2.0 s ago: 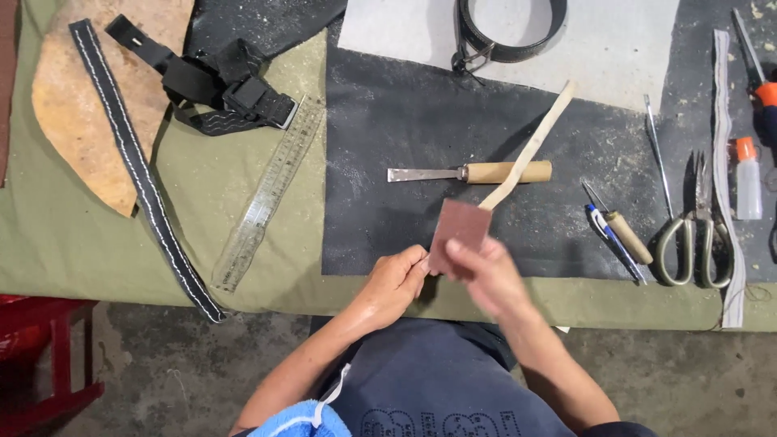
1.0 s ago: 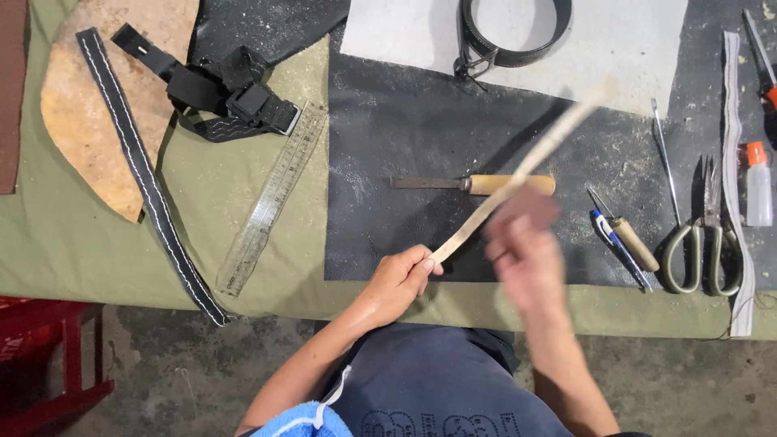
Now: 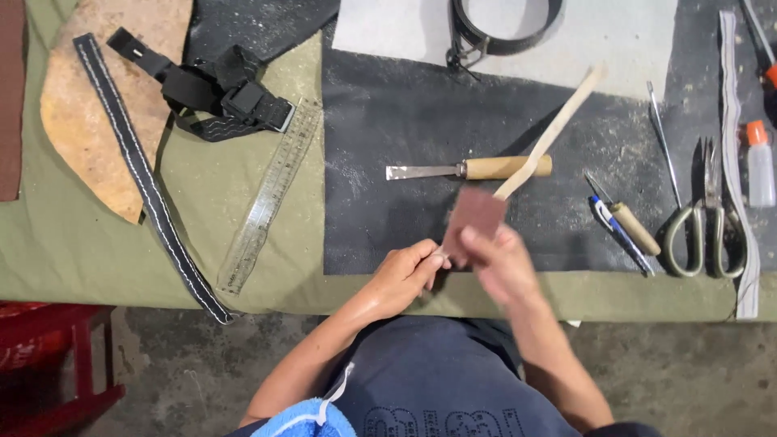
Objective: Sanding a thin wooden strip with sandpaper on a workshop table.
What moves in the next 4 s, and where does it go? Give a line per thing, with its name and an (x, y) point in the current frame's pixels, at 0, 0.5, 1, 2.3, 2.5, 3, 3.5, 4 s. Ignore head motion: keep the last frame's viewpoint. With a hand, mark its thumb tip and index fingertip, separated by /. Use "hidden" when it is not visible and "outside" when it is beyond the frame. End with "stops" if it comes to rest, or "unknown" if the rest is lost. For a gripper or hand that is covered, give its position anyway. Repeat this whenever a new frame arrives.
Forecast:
thin pale wooden strip: (526, 172) (553, 163) (544, 167) (516, 154) (498, 149) (500, 184) (504, 181) (464, 246)
reddish-brown sandpaper: (474, 225) (528, 192) (465, 233) (457, 223) (556, 172) (542, 163) (438, 246) (507, 228)
left hand: (439, 258)/(444, 272) (426, 257)/(431, 272) (431, 252)/(437, 267) (423, 245)/(435, 254) (400, 244)/(414, 249) (395, 263)/(408, 272) (395, 276)/(406, 288) (311, 328)/(317, 323)
right hand: (463, 233)/(466, 223) (516, 195)/(519, 203) (451, 240)/(456, 237) (442, 226)/(453, 225) (551, 167)/(553, 177) (538, 161)/(537, 162) (425, 255)/(427, 245) (489, 236)/(494, 242)

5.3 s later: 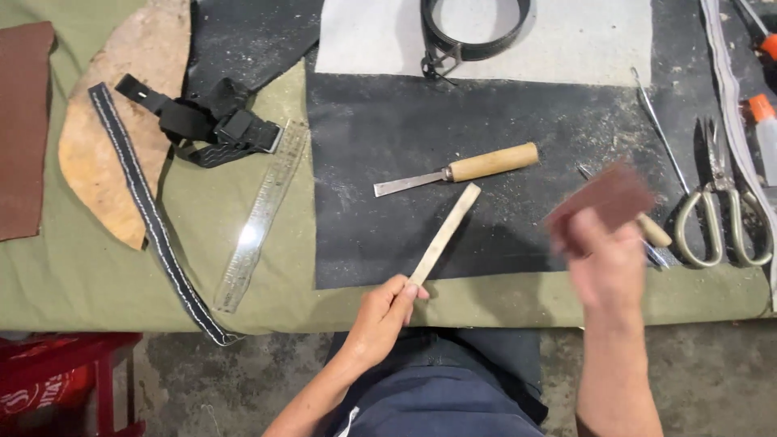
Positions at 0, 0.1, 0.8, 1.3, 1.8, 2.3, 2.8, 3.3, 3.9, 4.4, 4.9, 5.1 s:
thin pale wooden strip: (427, 261) (430, 255) (408, 240) (423, 260) (409, 251) (406, 267) (409, 277) (403, 259) (414, 264) (423, 266) (418, 267) (419, 261)
reddish-brown sandpaper: (600, 209) (513, 250) (533, 213) (452, 267) (492, 235) (533, 166) (455, 239) (441, 267) (476, 215) (473, 234) (455, 241) (521, 173)
left hand: (412, 286)/(425, 302) (417, 277)/(414, 303) (386, 276)/(398, 301) (419, 272)/(426, 272) (395, 264)/(401, 276) (384, 285)/(386, 298) (398, 286)/(399, 298) (388, 274)/(396, 280) (403, 273)/(413, 282) (415, 273)/(427, 281) (415, 267)/(427, 277) (404, 273)/(415, 282)
right hand: (578, 213)/(582, 205) (498, 269)/(494, 245) (515, 228)/(513, 208) (440, 279)/(444, 254) (479, 252)/(473, 223) (516, 167)/(524, 149) (443, 249)/(441, 240) (427, 282)/(437, 249) (461, 220)/(467, 205) (458, 242)/(466, 224) (437, 254)/(444, 234) (510, 169)/(518, 159)

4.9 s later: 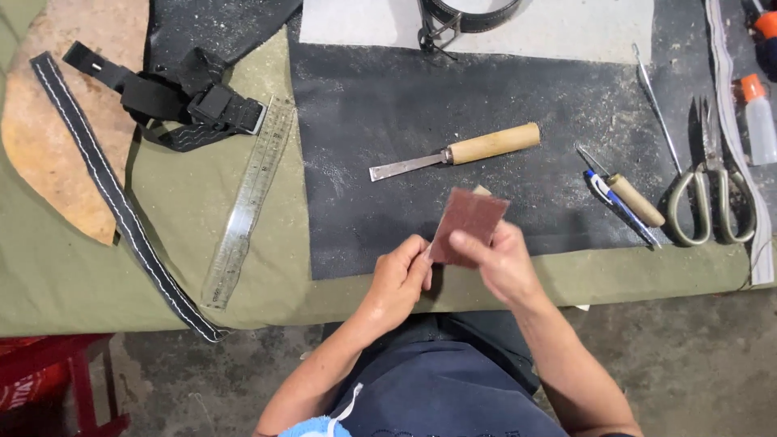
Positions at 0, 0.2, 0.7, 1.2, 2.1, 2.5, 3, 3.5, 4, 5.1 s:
thin pale wooden strip: (429, 252) (431, 247) (426, 237) (440, 247) (406, 248) (404, 240) (423, 254) (440, 235) (441, 231) (428, 233)
reddish-brown sandpaper: (467, 227) (542, 159) (486, 192) (482, 211) (466, 227) (548, 152) (470, 225) (516, 172) (509, 175) (473, 208)
left hand: (426, 252)/(438, 263) (416, 258)/(427, 268) (416, 247)/(425, 256) (433, 251)/(439, 266) (425, 224)/(414, 248) (407, 204)/(412, 244) (427, 208)/(437, 277) (432, 243)/(438, 268) (431, 243)/(439, 266) (418, 240)/(425, 259)
right hand: (449, 239)/(456, 219) (531, 155)/(539, 144) (476, 196)/(482, 180) (468, 218)/(475, 201) (446, 246)/(450, 198) (530, 163)/(538, 151) (457, 239)/(457, 218) (498, 175)/(504, 167) (494, 179)/(495, 168) (456, 216)/(460, 208)

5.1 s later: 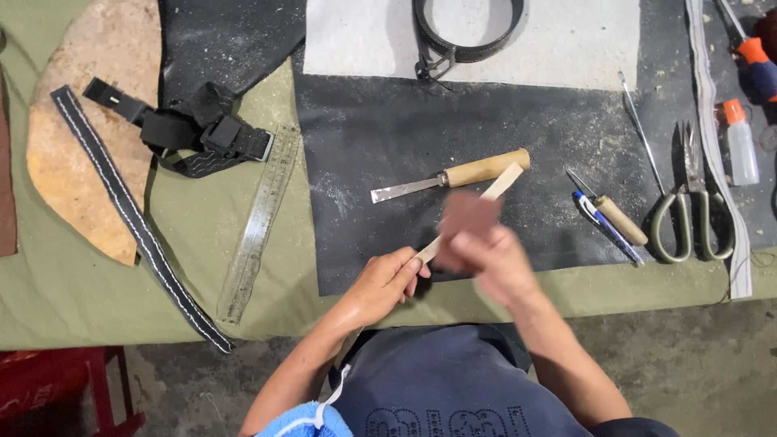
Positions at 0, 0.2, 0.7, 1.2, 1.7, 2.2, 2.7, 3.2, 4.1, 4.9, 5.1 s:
thin pale wooden strip: (426, 254) (429, 254) (436, 255) (431, 223) (443, 206) (443, 203) (442, 205) (444, 204) (437, 202) (421, 223) (436, 208)
reddish-brown sandpaper: (467, 231) (494, 207) (488, 214) (541, 192) (529, 141) (477, 179) (504, 157) (496, 153) (546, 154) (504, 206) (498, 208)
wooden-handled chisel: (449, 177) (449, 177) (449, 177) (449, 177) (449, 177) (449, 177) (449, 177) (449, 177) (466, 180) (407, 193) (407, 193)
left hand: (416, 260)/(423, 278) (417, 261)/(423, 281) (419, 259)/(428, 276) (420, 234)/(429, 248) (438, 208)/(448, 228) (437, 209)/(447, 228) (435, 210)/(447, 229) (436, 213)/(448, 230) (428, 211)/(437, 223) (414, 232)/(412, 237) (430, 213)/(430, 228)
right hand: (451, 238)/(456, 230) (479, 210)/(481, 202) (472, 217)/(477, 208) (533, 185)/(533, 188) (509, 140)/(518, 141) (461, 176)/(471, 174) (488, 150)/(502, 143) (482, 142)/(486, 140) (528, 150)/(527, 153) (491, 214)/(487, 222) (482, 214)/(480, 222)

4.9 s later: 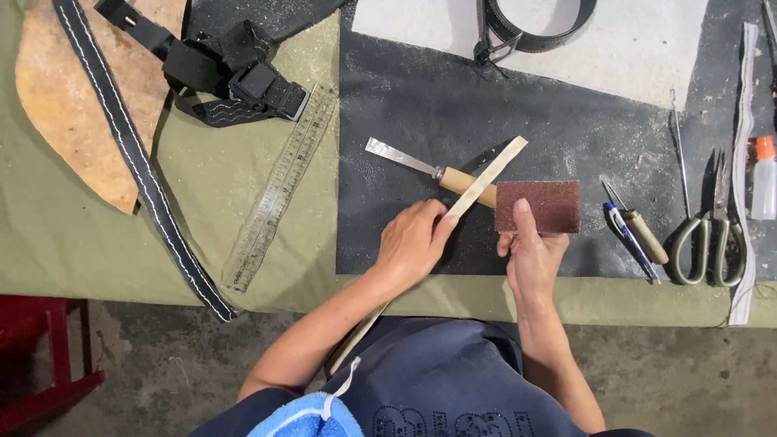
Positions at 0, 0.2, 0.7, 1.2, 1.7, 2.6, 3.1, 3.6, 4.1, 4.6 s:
thin pale wooden strip: (456, 211) (474, 198) (475, 193) (473, 194) (474, 193) (475, 192) (465, 199) (468, 196) (467, 196) (475, 214)
reddish-brown sandpaper: (538, 206) (535, 207) (518, 193) (531, 163) (549, 182) (500, 183) (491, 182) (526, 160) (519, 168) (529, 188)
wooden-handled chisel: (444, 177) (444, 177) (444, 177) (444, 177) (440, 181) (454, 183) (445, 184) (447, 186) (446, 188) (471, 192)
left hand: (451, 220)/(443, 224) (468, 202)/(463, 218) (468, 196)/(467, 212) (464, 196)/(464, 213) (471, 201)/(458, 204) (473, 196)/(465, 175) (464, 198)/(457, 170) (463, 200)/(450, 170) (463, 200)/(445, 171) (489, 224)/(470, 184)
right hand: (522, 212)/(517, 220) (517, 211)/(514, 219) (506, 189)/(503, 187) (516, 158)/(515, 174) (522, 191)/(552, 171) (502, 184)/(513, 155) (489, 191)/(498, 165) (521, 157)/(528, 138) (513, 168)/(531, 141) (530, 181)/(545, 158)

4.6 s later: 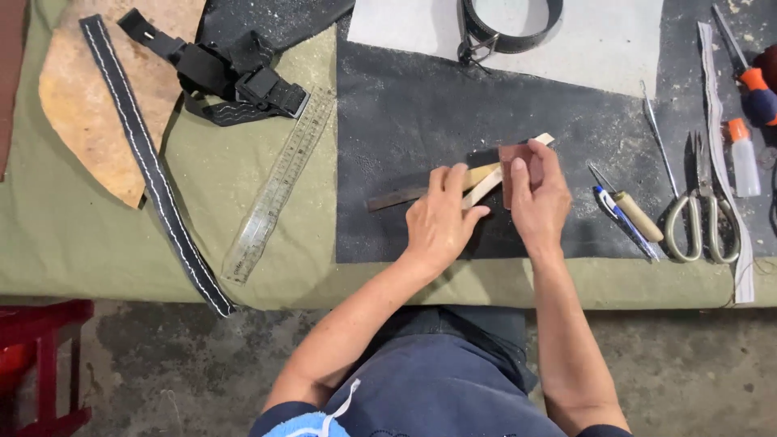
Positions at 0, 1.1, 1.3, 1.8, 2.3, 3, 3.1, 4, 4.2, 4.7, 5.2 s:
thin pale wooden strip: (470, 200) (473, 187) (466, 185) (469, 189) (472, 185) (391, 247) (387, 247) (396, 254) (396, 251) (398, 235) (400, 233)
reddish-brown sandpaper: (520, 170) (525, 183) (504, 178) (523, 170) (589, 158) (499, 183) (499, 181) (516, 202) (515, 197) (521, 204) (547, 188)
wooden-handled chisel: (465, 180) (467, 192) (469, 192) (464, 196) (472, 193) (450, 210) (442, 206) (468, 203) (466, 209) (474, 208) (474, 203)
left hand: (484, 209)/(463, 171) (465, 198)/(471, 192) (464, 197)/(470, 184) (463, 200)/(466, 190) (455, 195)/(466, 184) (455, 211)/(468, 204) (450, 209)/(465, 204) (467, 216)/(471, 196) (467, 220)/(472, 198) (471, 222)/(470, 200) (470, 218)/(466, 197)
right hand: (520, 162)/(531, 141) (507, 204)/(533, 167) (486, 197)/(495, 166) (503, 187)/(509, 162) (576, 173)/(590, 148) (481, 200)/(494, 173) (479, 200)/(491, 172) (496, 215)/(517, 189) (496, 209)/(517, 183) (501, 219)/(520, 196) (526, 201)/(544, 177)

